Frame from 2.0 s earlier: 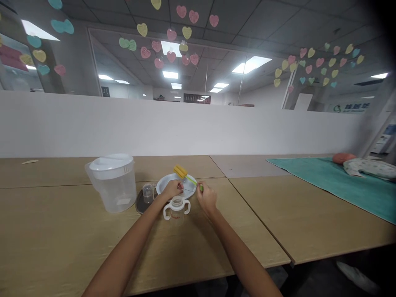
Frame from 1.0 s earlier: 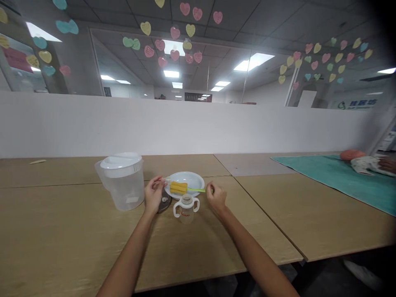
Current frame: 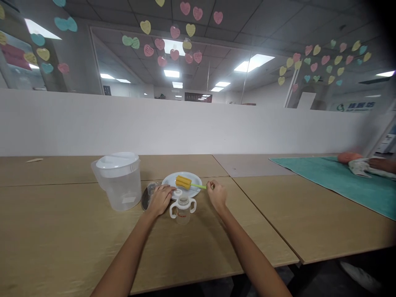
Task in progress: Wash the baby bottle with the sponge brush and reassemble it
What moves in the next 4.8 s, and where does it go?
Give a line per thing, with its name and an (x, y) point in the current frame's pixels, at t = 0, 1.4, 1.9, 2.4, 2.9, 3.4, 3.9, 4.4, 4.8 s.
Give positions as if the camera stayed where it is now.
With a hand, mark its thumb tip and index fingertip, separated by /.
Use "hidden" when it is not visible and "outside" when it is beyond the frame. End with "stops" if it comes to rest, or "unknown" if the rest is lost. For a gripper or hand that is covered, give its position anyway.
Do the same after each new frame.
white bottle collar ring: (178, 193) (176, 185) (171, 185) (167, 184) (158, 192) (157, 194) (157, 196) (156, 197) (155, 199)
left hand: (173, 192)/(178, 191) (174, 188)/(174, 183) (170, 187)/(170, 180) (167, 182)/(163, 175) (158, 191)/(158, 188) (159, 195)/(157, 181) (157, 193)/(156, 186) (154, 193)/(154, 190) (156, 189)/(156, 191)

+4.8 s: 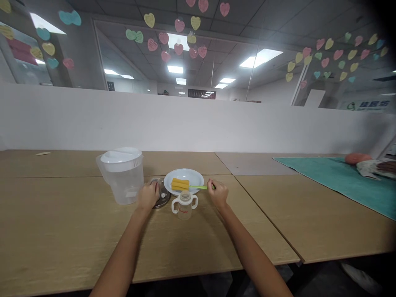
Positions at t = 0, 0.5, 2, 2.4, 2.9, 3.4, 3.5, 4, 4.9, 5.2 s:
yellow sponge brush with green handle: (191, 186) (202, 176) (187, 185) (185, 188) (189, 186) (208, 173) (208, 173) (207, 190) (204, 194) (204, 194)
clear baby bottle with white handles: (184, 205) (187, 204) (157, 185) (159, 188) (162, 187) (157, 185) (158, 185) (185, 199) (182, 203) (182, 203)
left hand: (159, 184)/(159, 186) (192, 205)/(190, 191) (170, 186)/(166, 175) (174, 191)/(173, 178) (174, 188)/(175, 177) (169, 186)/(171, 176) (170, 186)/(169, 176) (192, 203)/(188, 189) (163, 185)/(163, 185) (164, 190)/(161, 192)
right hand: (211, 180)/(211, 189) (219, 176)/(219, 187) (203, 187)/(203, 190) (202, 190)/(207, 195) (208, 182)/(209, 190) (225, 178)/(221, 182) (224, 178)/(221, 183) (209, 189)/(210, 192) (207, 179)/(206, 183) (192, 183)/(192, 182)

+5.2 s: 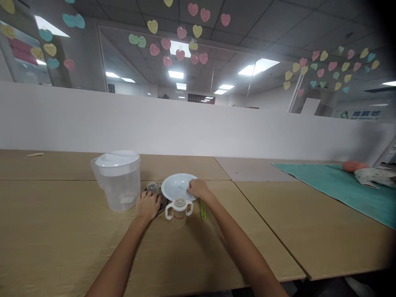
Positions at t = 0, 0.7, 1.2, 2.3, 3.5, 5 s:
clear silicone nipple: hidden hidden (162, 184) (172, 189) (171, 194) (172, 195)
thin wire straw brush: (184, 189) (193, 162) (185, 164) (178, 175) (179, 170) (173, 184)
left hand: (161, 196)/(158, 198) (158, 189)/(156, 191) (161, 185)/(163, 184) (173, 191)/(174, 189) (175, 196)/(177, 195) (174, 196)/(178, 197)
right hand: (190, 189)/(190, 188) (196, 167)/(190, 165) (184, 171)/(182, 161) (174, 183)/(175, 170) (177, 168)/(176, 173) (174, 187)/(177, 189)

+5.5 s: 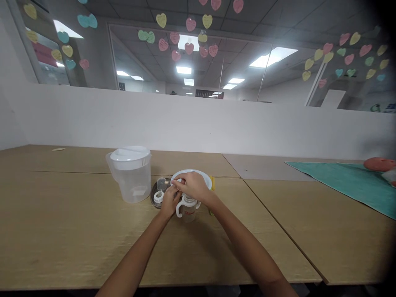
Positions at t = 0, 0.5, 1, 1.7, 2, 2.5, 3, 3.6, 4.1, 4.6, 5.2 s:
white bottle collar ring: (159, 196) (159, 196) (159, 196) (159, 196) (159, 196) (159, 196) (159, 196) (159, 196) hidden hidden (165, 189)
clear silicone nipple: hidden hidden hidden (181, 188) (182, 188) (184, 188) (183, 189) (181, 185) (192, 189) (186, 172) (180, 182)
thin wire straw brush: hidden hidden hidden (183, 179) (187, 178) (201, 164) hidden hidden (185, 187) hidden hidden
left hand: (182, 190)/(185, 189) (182, 190)/(186, 191) (182, 191)/(185, 195) (181, 189)/(185, 192) (183, 189)/(185, 193) (184, 191)/(187, 194) (184, 191)/(187, 195) (184, 192)/(187, 189) (161, 192)/(165, 185) (163, 196)/(168, 186) (164, 188)/(168, 181)
right hand: (174, 181)/(175, 183) (175, 180)/(177, 183) (181, 185)/(182, 187) (185, 176)/(187, 184) (190, 172)/(190, 181) (210, 157)/(207, 160) unknown

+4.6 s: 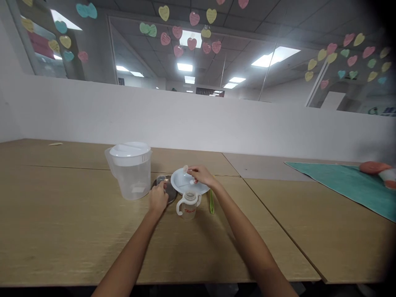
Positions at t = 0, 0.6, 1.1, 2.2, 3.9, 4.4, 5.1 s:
white bottle collar ring: hidden (165, 187) (165, 180) (175, 179) (171, 194) (179, 179) (187, 177)
clear silicone nipple: (186, 170) (181, 180) (186, 186) (178, 177) (172, 194) (179, 179) (186, 175)
left hand: (163, 193)/(168, 184) (164, 185)/(168, 179) (163, 181)/(166, 178) (171, 187)/(169, 181) unknown
right hand: (188, 172)/(184, 174) (183, 184)/(182, 186) (189, 193)/(187, 190) (175, 188)/(171, 173) (173, 199)/(169, 189) (181, 186)/(177, 173) (187, 183)/(179, 171)

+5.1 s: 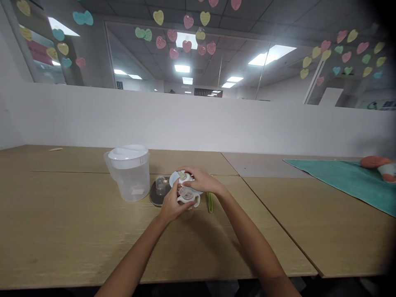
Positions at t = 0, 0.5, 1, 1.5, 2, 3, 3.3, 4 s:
white bottle collar ring: (184, 177) (188, 193) (188, 194) (188, 194) (187, 196) (188, 194) (190, 194) (191, 196)
clear silicone nipple: (183, 176) (189, 189) (189, 188) hidden hidden (188, 190) stops
clear bottle cap: (161, 185) (161, 185) (161, 185) (161, 185) (161, 185) (161, 185) (159, 187) (187, 189)
left hand: (192, 201)/(182, 179) (194, 201)/(185, 180) (194, 202)/(187, 186) (194, 201)/(188, 188) (195, 204)/(188, 188) (169, 188)/(165, 178) (164, 188)/(163, 181) (186, 193)/(187, 181)
right hand: (185, 184)/(177, 173) (192, 193)/(188, 187) (193, 188)/(185, 192) (184, 186)/(190, 187) (182, 192)/(184, 182) (192, 196)/(190, 190) (195, 196)/(192, 190) (194, 195)/(194, 187)

